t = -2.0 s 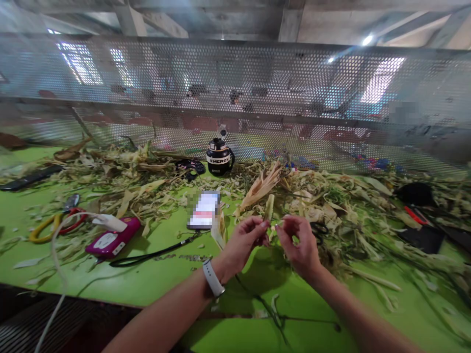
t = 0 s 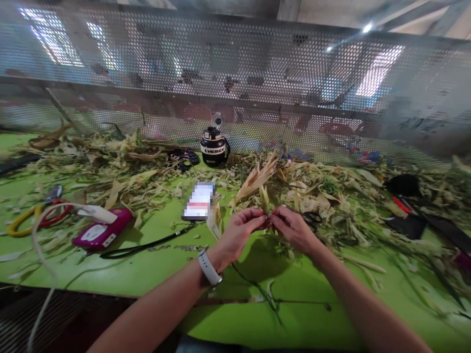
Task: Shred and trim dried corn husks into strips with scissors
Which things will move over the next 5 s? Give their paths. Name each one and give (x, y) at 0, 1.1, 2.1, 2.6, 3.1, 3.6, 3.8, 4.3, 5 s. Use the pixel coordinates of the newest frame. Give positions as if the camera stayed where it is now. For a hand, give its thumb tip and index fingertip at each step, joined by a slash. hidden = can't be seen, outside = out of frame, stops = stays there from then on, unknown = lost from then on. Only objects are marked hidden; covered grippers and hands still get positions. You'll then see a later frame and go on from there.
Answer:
small pale green husk piece: (265, 201) (275, 205) (266, 202) (264, 202) (264, 202) (267, 202) stops
right hand: (270, 217)/(271, 224) (274, 215)/(277, 221) (268, 218)/(267, 215) (267, 220)/(264, 219) (269, 221)/(263, 219) (272, 217)/(270, 210) (272, 217)/(272, 209) (270, 218)/(273, 211) (273, 217)/(270, 212)

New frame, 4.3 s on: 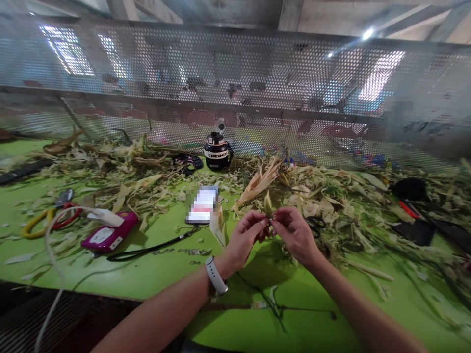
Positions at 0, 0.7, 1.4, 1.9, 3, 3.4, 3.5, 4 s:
small pale green husk piece: (268, 206) (270, 207) (293, 188) hidden hidden hidden hidden hidden
tan tapered corn husk bundle: (260, 183) (260, 183) (260, 183) (257, 182) (322, 115) (296, 111) (267, 126) (248, 162)
left hand: (270, 222)/(265, 221) (273, 223)/(269, 224) (278, 227)/(275, 231) (278, 232)/(280, 237) (278, 234)/(278, 240) (279, 236)/(278, 243) (278, 237)/(278, 244) (277, 234)/(277, 240)
right hand: (273, 222)/(276, 215) (276, 222)/(273, 216) (288, 196)/(293, 198) (259, 197)/(255, 185) (321, 121)/(329, 114) (292, 126)/(297, 112) (273, 142)/(277, 120) (287, 170)/(287, 171)

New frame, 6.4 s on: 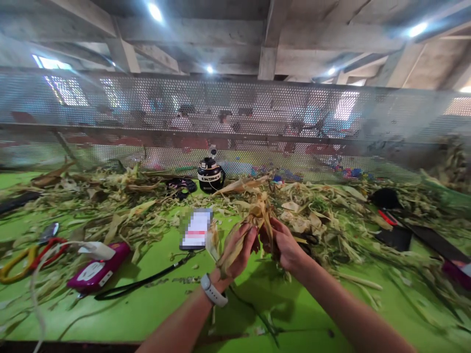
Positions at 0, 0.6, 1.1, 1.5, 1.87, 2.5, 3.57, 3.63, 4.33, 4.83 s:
crumpled yellow-brown husk bunch: (263, 218) (270, 225) (249, 204) (278, 189) (277, 201) stops
long dried husk leaf: (235, 250) (238, 259) (241, 248) (243, 240) (247, 231) (252, 237) (264, 259) (266, 262) (264, 248) (265, 249)
left hand: (254, 229)/(257, 243) (264, 243)/(270, 245) unknown
right hand: (260, 225)/(261, 222) (260, 231)/(258, 229) (250, 190)/(252, 193) (274, 179)/(278, 181) (261, 232)/(265, 242) (262, 251)/(265, 259) (263, 239)/(264, 244) (264, 237)/(265, 244) (308, 210)/(308, 217) (273, 226)/(279, 243)

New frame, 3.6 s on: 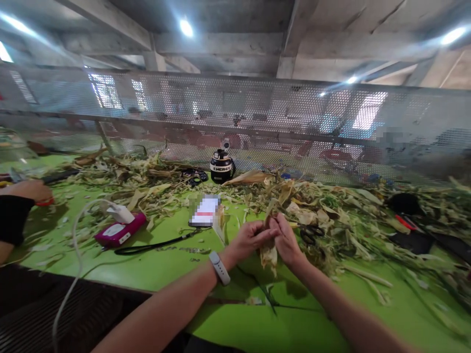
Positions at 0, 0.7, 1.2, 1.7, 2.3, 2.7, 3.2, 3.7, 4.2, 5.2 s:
long dried husk leaf: (269, 240) (267, 226) (269, 228) (271, 221) (271, 218) (267, 221) (269, 219) (266, 233) (266, 228) (254, 216)
left hand: (275, 231)/(267, 240) (271, 231)/(263, 240) (273, 229)/(256, 235) (263, 221)/(259, 232) (269, 225)/(266, 228) (266, 219)/(266, 231) (265, 228)/(261, 235) (264, 234)/(261, 240) (260, 237)/(263, 234) (256, 209)/(252, 212)
right hand: (269, 218)/(269, 225) (315, 199)/(315, 206) (278, 207)/(283, 226) (269, 215)/(276, 228) (269, 216)/(273, 228) (267, 222)/(267, 230) (265, 230)/(265, 233) (271, 232)/(272, 239) (272, 230)/(269, 231) (304, 211)/(303, 208)

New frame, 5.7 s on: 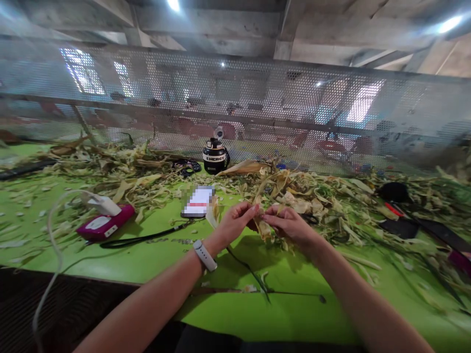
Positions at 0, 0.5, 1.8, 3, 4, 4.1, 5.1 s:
long dried husk leaf: (260, 214) (262, 215) (244, 208) (275, 208) (247, 192) (247, 191) (247, 187)
left hand: (262, 208)/(257, 218) (262, 212)/(258, 218) (242, 196)/(242, 205) (267, 221)/(263, 225) (247, 200)/(244, 201) stops
right hand: (262, 217)/(266, 222) (263, 214)/(268, 222) (313, 190)/(316, 196) (297, 187)/(296, 193) (308, 217)/(309, 220) (306, 222)/(309, 223) (309, 198)/(310, 201)

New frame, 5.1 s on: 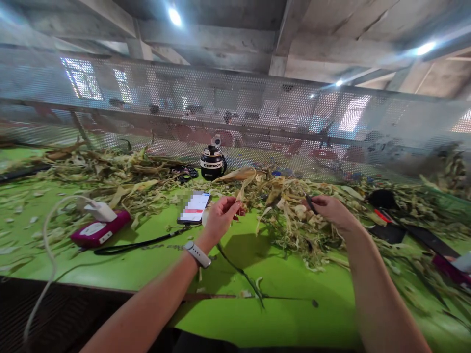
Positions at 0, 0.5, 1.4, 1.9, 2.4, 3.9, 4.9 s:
long dried husk leaf: (242, 193) (252, 203) (243, 195) (247, 202) (250, 207) (226, 208) (236, 211)
black-handled scissors: (311, 205) (291, 203) (278, 211) (262, 208) (271, 208) (260, 224) (293, 219)
left hand: (244, 203)/(240, 204) (250, 214)/(250, 214) (245, 207)/(241, 206) (251, 214)/(248, 206) (255, 217)/(252, 213) (244, 203)/(240, 205) (250, 211)/(252, 211)
right hand: (301, 203)/(303, 207) (298, 210)/(285, 217) (273, 216)/(272, 223) (253, 220)/(264, 207) (257, 218)/(267, 201) (249, 229)/(257, 226) (291, 222)/(298, 224)

